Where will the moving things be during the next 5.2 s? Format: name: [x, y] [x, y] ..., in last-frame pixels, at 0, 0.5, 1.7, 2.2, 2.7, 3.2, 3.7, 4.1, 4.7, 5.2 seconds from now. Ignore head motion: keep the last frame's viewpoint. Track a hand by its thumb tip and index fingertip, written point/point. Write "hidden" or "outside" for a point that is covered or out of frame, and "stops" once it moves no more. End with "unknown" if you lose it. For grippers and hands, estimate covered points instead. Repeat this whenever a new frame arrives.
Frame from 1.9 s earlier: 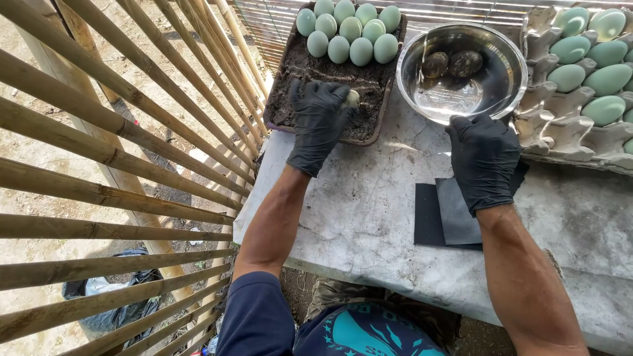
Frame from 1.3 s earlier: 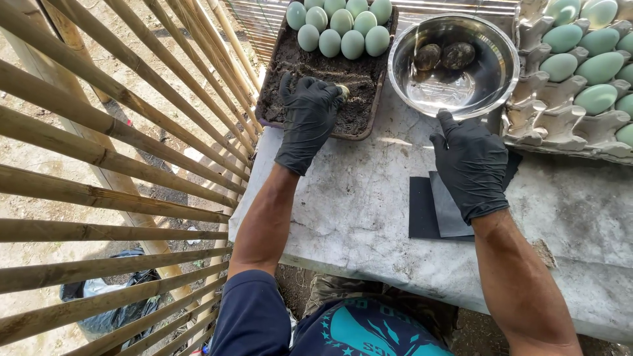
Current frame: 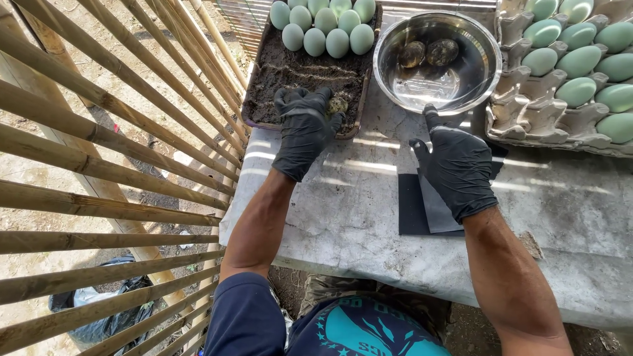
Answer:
mud-smeared duck egg: [338, 104] [335, 105] [324, 94] [329, 107] [333, 109] [323, 95] stops
left hand: [347, 115]/[333, 89] [344, 119]/[334, 89] [327, 97]/[325, 85] [342, 105]/[326, 88] [343, 120]/[331, 89] [324, 103]/[315, 71] [331, 106]/[324, 85] [319, 129]/[311, 88] [344, 153]/[320, 109] [345, 156]/[323, 103]
right hand: [408, 138]/[436, 131] [405, 136]/[435, 128] [410, 143]/[427, 107] [412, 144]/[429, 111] [412, 143]/[428, 106] [407, 141]/[429, 103] [410, 143]/[429, 103] [408, 143]/[426, 113] [401, 141]/[427, 138] [401, 141]/[427, 138]

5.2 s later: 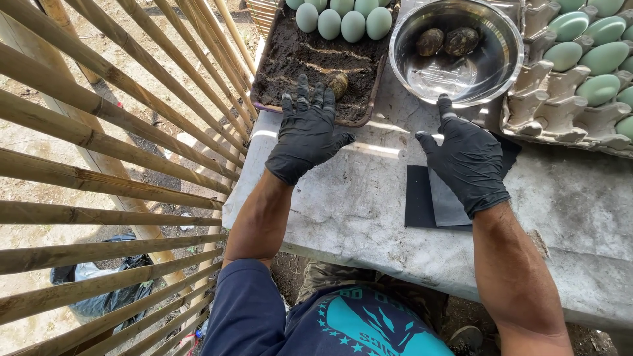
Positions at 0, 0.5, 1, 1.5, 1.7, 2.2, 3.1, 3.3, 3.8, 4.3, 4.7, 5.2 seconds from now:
mud-smeared duck egg: [336, 86] [336, 86] [347, 73] [363, 70] [365, 75] [366, 81] [303, 73] [303, 75] [312, 63] [325, 69] [325, 83] [327, 82]
left hand: [354, 144]/[334, 89] [339, 103]/[319, 73] [333, 79]/[326, 71] [341, 72]/[364, 43] [351, 88]/[366, 62] [361, 98]/[367, 68] [311, 65]/[291, 48] [302, 82]/[288, 49] [318, 62]/[316, 52] [323, 54]/[328, 40] [307, 76]/[327, 61] [295, 45]/[320, 52]
right hand: [412, 131]/[439, 130] [409, 129]/[438, 124] [414, 134]/[440, 97] [415, 133]/[438, 109] [418, 131]/[439, 95] [416, 133]/[439, 99] [418, 133]/[441, 95] [418, 134]/[441, 96] [420, 136]/[438, 108] [418, 132]/[441, 95] [418, 133]/[439, 99] [419, 133]/[438, 110]

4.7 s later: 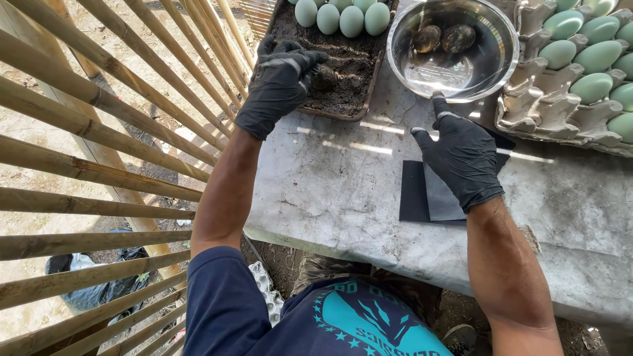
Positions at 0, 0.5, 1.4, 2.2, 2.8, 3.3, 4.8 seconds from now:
mud-smeared duck egg: [322, 78] [325, 77] [325, 77] [328, 97] [324, 78] [320, 66] [323, 64]
left hand: [305, 71]/[326, 57] [294, 40]/[318, 48] [325, 65]/[323, 42] [335, 82]/[330, 90] [309, 51]/[313, 34] [325, 61]/[313, 20] [319, 49]/[321, 37]
right hand: [414, 129]/[436, 95] [415, 129]/[434, 106] [413, 130]/[435, 130] [414, 130]/[436, 99] [418, 129]/[437, 126] [416, 127]/[436, 85] [412, 126]/[430, 98]

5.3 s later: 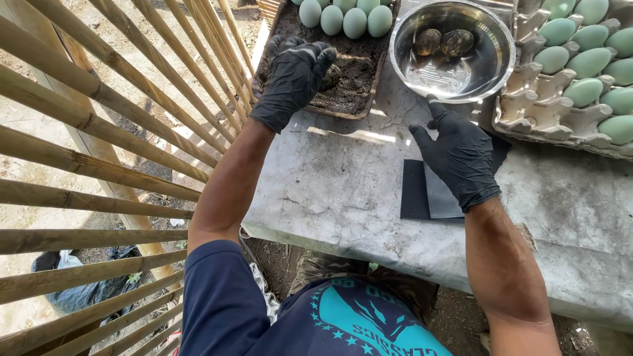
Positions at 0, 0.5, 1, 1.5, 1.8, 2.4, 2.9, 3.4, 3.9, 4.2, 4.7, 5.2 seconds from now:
mud-smeared duck egg: [328, 76] [333, 83] hidden hidden hidden hidden [313, 83] [317, 82] [320, 82] [328, 81] [340, 81] [339, 65]
left hand: [334, 51]/[330, 51] [336, 70]/[339, 76] [334, 72]/[338, 36] [344, 65]/[353, 57] [340, 62]/[338, 58] [348, 64]/[338, 63] [320, 76]/[316, 62] [307, 64]/[308, 74] [317, 86]/[293, 51] [315, 81]/[302, 73] [332, 74]/[322, 65] [317, 35]/[300, 25]
right hand: [411, 127]/[429, 98] [411, 129]/[428, 93] [417, 129]/[432, 97] [415, 128]/[433, 95] [413, 129]/[431, 100] [414, 127]/[429, 109] [412, 128]/[428, 97] [413, 129]/[427, 127] [410, 129]/[422, 112] [407, 129]/[423, 97] [408, 129]/[421, 97] [410, 129]/[425, 117]

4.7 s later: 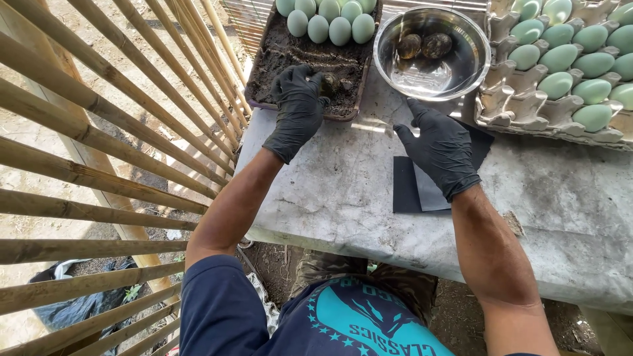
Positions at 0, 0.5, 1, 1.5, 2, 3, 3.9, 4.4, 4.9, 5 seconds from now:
mud-smeared duck egg: [329, 85] [328, 71] [322, 76] [324, 75] [323, 79] [323, 86] hidden hidden [311, 83] [307, 81]
left hand: [321, 79]/[311, 71] [305, 43]/[288, 34] [296, 76]/[313, 49] [313, 67]/[317, 49] [303, 84]/[320, 53] [304, 67]/[322, 66] [353, 99]/[342, 71] [349, 91]/[331, 55] [326, 71]/[300, 41] [321, 87]/[313, 42]
right hand: [395, 126]/[406, 95] [397, 126]/[411, 115] [398, 128]/[416, 129] [396, 127]/[414, 126] [396, 127]/[412, 128] [398, 126]/[410, 117] [396, 128]/[409, 120] [395, 128]/[413, 128] [396, 129]/[416, 133] [396, 129]/[417, 132]

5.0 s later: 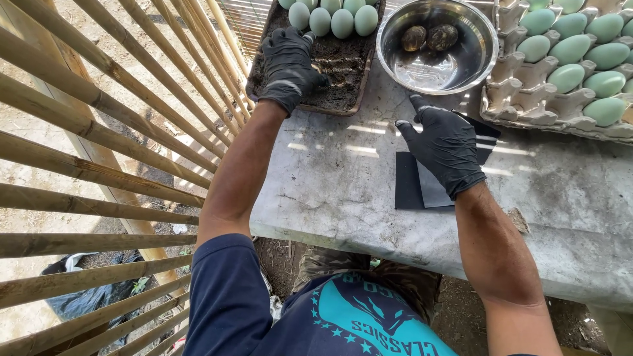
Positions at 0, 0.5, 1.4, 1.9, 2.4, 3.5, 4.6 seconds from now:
mud-smeared duck egg: [308, 75] [295, 66] [320, 80] [331, 82] hidden [329, 77] [321, 84]
left hand: [322, 81]/[313, 35] [291, 46]/[276, 9] [328, 42]/[318, 64] [336, 49]/[331, 60] [348, 52]/[343, 59] [335, 70]/[331, 74] [307, 95]/[328, 66]
right hand: [398, 124]/[419, 126] [406, 123]/[414, 112] [395, 123]/[415, 123] [395, 123]/[415, 125] [395, 122]/[413, 120] [396, 122]/[410, 111] [394, 123]/[411, 117]

